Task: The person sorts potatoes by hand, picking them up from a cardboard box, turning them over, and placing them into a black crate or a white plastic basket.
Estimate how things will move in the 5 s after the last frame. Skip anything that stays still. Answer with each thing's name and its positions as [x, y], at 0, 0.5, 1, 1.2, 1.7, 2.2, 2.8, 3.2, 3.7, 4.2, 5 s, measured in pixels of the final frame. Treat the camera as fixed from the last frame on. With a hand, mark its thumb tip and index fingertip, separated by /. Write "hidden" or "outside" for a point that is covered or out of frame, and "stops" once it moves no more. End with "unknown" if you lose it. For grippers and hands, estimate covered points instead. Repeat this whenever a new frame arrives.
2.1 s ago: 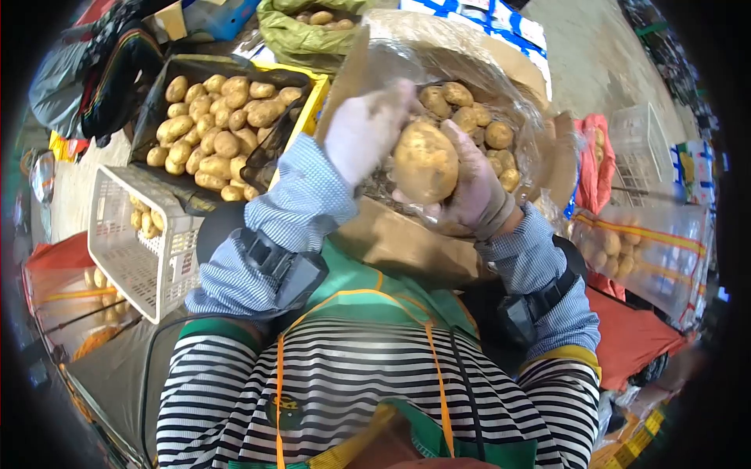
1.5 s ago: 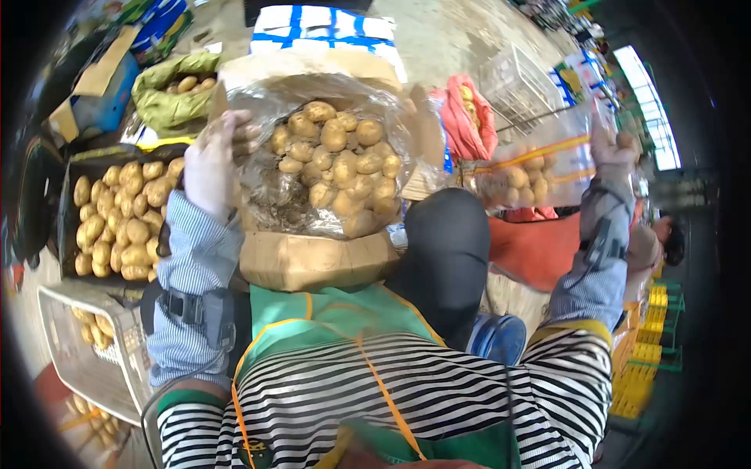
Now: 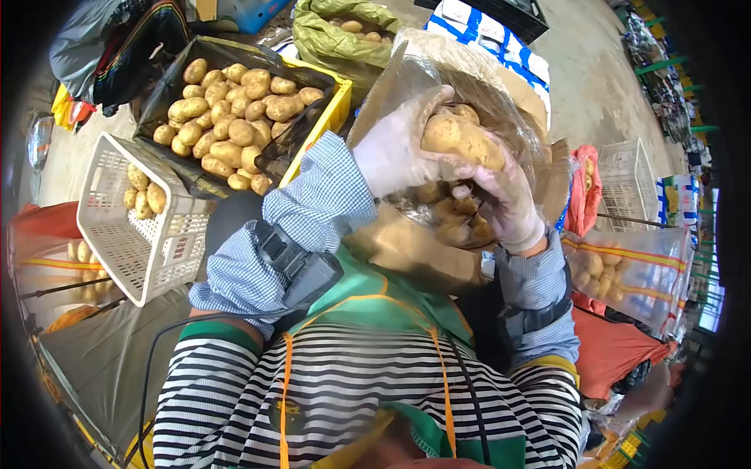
large dirt-speckled potato: [461, 141] [463, 139] [464, 133] [464, 132] [465, 136] [467, 145] [467, 152] [458, 152] [459, 146] [468, 150] [251, 91]
left hand: [471, 162]/[456, 99] [444, 113]/[450, 111] [441, 109]/[443, 102] [465, 151]/[452, 93] [452, 134]/[459, 100] [458, 114]/[448, 114] [458, 100]/[454, 104] [455, 127]/[439, 116] [472, 144]/[456, 111] [456, 95]/[454, 103] [256, 90]/[248, 87]
right hand: [481, 168]/[469, 131] [501, 143]/[465, 135] [498, 129]/[460, 128] [501, 129]/[453, 135] [503, 132]/[459, 133] [501, 135]/[458, 141] [488, 135]/[446, 146] [488, 133]/[448, 144] [494, 136]/[451, 142] [495, 128]/[447, 144] [457, 143]/[435, 162]

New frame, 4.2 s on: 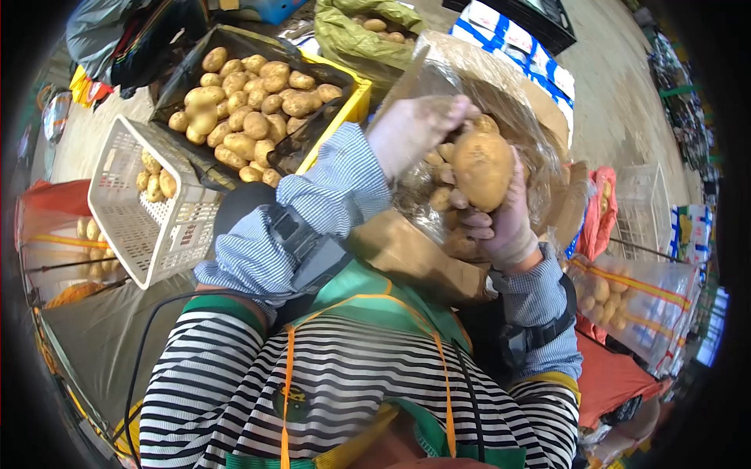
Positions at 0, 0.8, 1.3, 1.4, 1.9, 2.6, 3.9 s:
large dirt-speckled potato: [482, 169] [265, 86] [296, 130] [303, 124] [280, 64] [255, 122] [297, 86]
left hand: [473, 112]/[471, 118] [271, 86]/[264, 81] [298, 126]/[299, 131] [301, 118]/[304, 121] [274, 64]/[284, 70] [253, 122]/[256, 120] [310, 100]/[302, 99]
right hand: [512, 148]/[460, 161] [471, 159]/[447, 176] [476, 156]/[453, 169] [479, 155]/[456, 168] [442, 125]/[441, 93] [343, 107]/[340, 111] [353, 110]/[357, 105]

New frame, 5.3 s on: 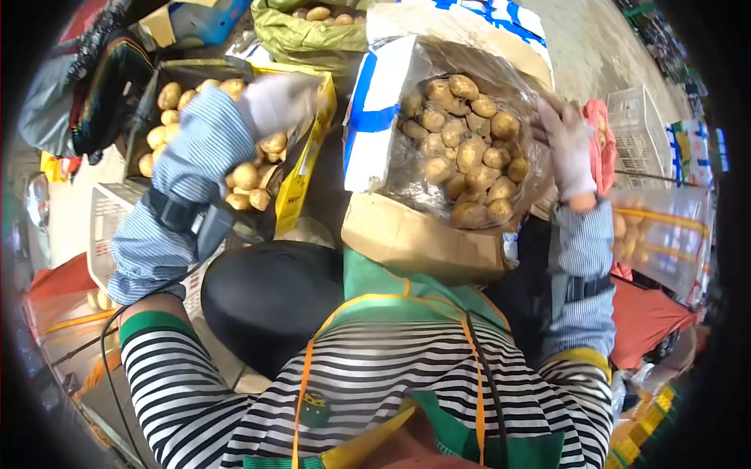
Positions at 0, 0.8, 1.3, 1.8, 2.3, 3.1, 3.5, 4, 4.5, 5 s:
oblong yellow potato: [505, 125] [505, 125] [452, 87] [453, 168] [477, 151] [454, 172] [255, 86] [278, 127] stops
left hand: [320, 101]/[325, 82] [343, 147]/[320, 133] [368, 116]/[345, 79] [435, 166]/[441, 141] [438, 114]/[441, 130] [461, 198]/[446, 120] [290, 87]/[270, 78] [256, 108]/[261, 100] [375, 96]/[379, 79] [371, 92]/[376, 81]
right hand: [541, 106]/[542, 98] [461, 115]/[475, 101] [464, 87]/[465, 83] [469, 186]/[474, 121] [491, 160]/[481, 129] [442, 187]/[450, 132] [457, 144]/[432, 156] [481, 100]/[459, 112] [484, 108]/[488, 99] [438, 135]/[453, 127]

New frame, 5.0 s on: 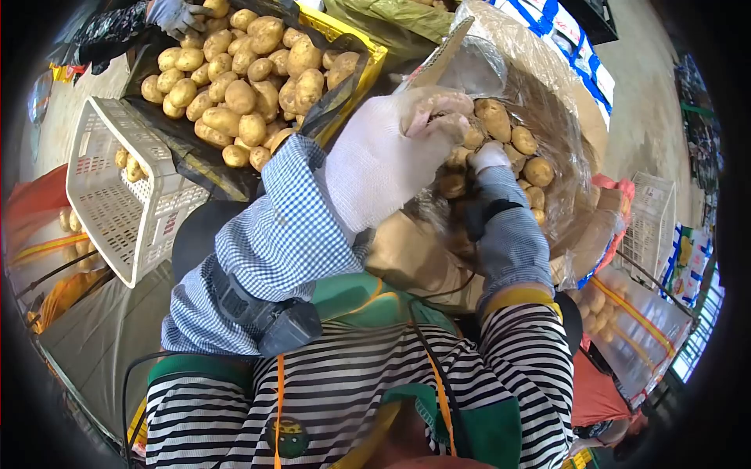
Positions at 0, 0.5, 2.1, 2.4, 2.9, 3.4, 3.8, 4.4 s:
oval yellow potato: hidden [508, 202] [484, 198] [478, 178] [467, 175] [472, 189] [479, 199] [292, 51]
left hand: [454, 125]/[462, 108] [464, 149]/[477, 130] [508, 258]/[509, 211] [507, 233]/[503, 215] [469, 227]/[488, 190] [480, 263]/[492, 215] [490, 218]/[494, 208] [296, 71]/[278, 63]
right hand: [471, 154]/[488, 151] [538, 250]/[510, 187] [527, 210]/[475, 229] [517, 228]/[484, 218] [493, 245]/[505, 217] [459, 271]/[518, 231] [468, 262]/[511, 208] [538, 226]/[515, 197]

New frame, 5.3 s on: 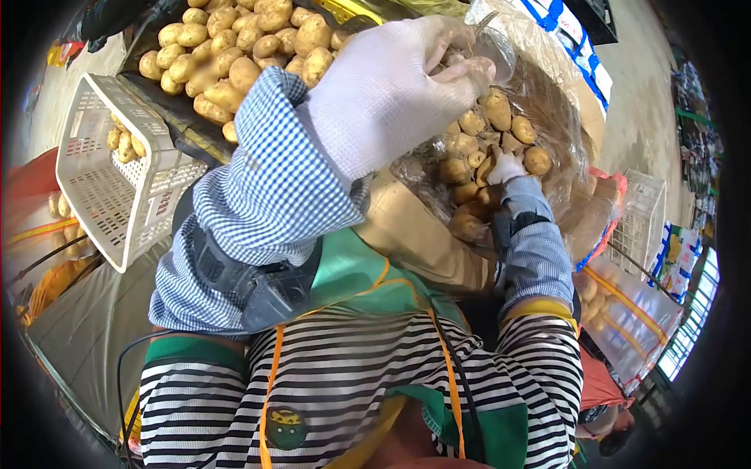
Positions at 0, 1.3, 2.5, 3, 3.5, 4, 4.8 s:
large yellow potato: hidden [510, 197] [520, 191] [510, 152] [213, 33] [233, 5] [234, 7]
left hand: [488, 78]/[465, 47] [524, 188]/[510, 155] [524, 152]/[523, 138] [536, 178]/[516, 126] [220, 16]/[197, 17] [254, 9]/outside outside
right hand: [491, 175]/[497, 147] [518, 223]/[530, 163] [560, 190]/[506, 178] [538, 187]/[488, 188] [523, 162]/[488, 168] [509, 136]/[484, 147] [587, 140]/[565, 138]

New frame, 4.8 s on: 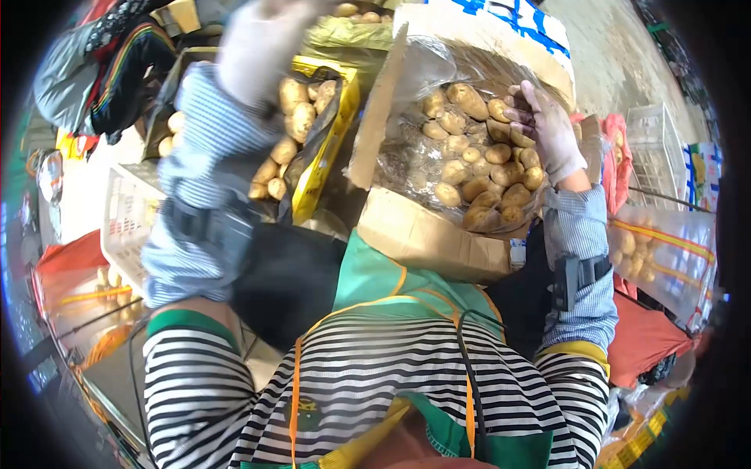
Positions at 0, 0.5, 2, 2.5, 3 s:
very large long potato: hidden hidden [481, 161] [405, 110] [150, 245]
left hand: [329, 8]/outside [409, 117]/[422, 118] [442, 196]/[440, 99] [380, 156]/[383, 97] [139, 244]/[144, 245]
right hand: [524, 85]/[510, 95] [461, 121]/[476, 115] [524, 189]/[532, 152] [530, 123]/[501, 117] [500, 132]/[475, 133]

